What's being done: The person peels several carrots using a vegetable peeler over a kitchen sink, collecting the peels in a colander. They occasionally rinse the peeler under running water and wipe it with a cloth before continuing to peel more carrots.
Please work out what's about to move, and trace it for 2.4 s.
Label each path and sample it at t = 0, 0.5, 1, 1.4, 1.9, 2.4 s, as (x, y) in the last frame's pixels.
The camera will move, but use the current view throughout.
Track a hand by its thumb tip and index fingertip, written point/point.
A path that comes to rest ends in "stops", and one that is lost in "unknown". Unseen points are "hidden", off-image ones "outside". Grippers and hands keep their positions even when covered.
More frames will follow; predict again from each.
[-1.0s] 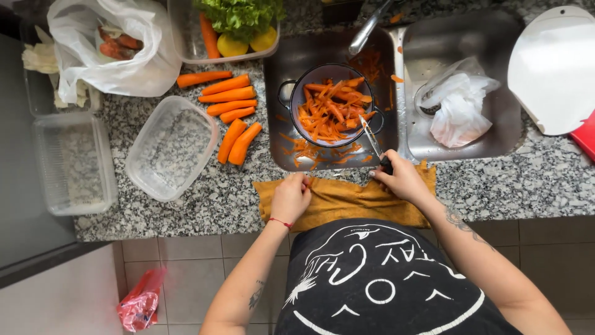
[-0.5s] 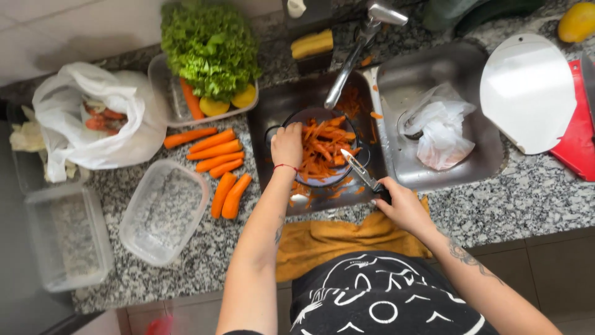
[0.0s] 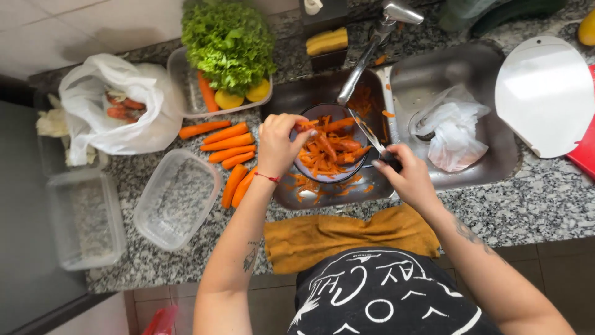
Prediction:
vegetable peeler with black handle: (377, 144) (355, 156) (342, 205) (391, 126) (344, 198) (332, 214)
long whole carrot: (325, 126) (329, 169) (330, 181) (305, 196) (319, 192) (317, 193)
left hand: (312, 133)/(307, 125) (339, 199)/(326, 182) (325, 219)/(325, 209) (309, 227)/(315, 210) (321, 221)/(317, 214) (318, 225)/(307, 212)
right hand: (377, 164)/(384, 151) (331, 161)/(348, 151) (373, 213)/(356, 202) (409, 148)/(399, 127) (377, 201)/(355, 194) (372, 214)/(354, 207)

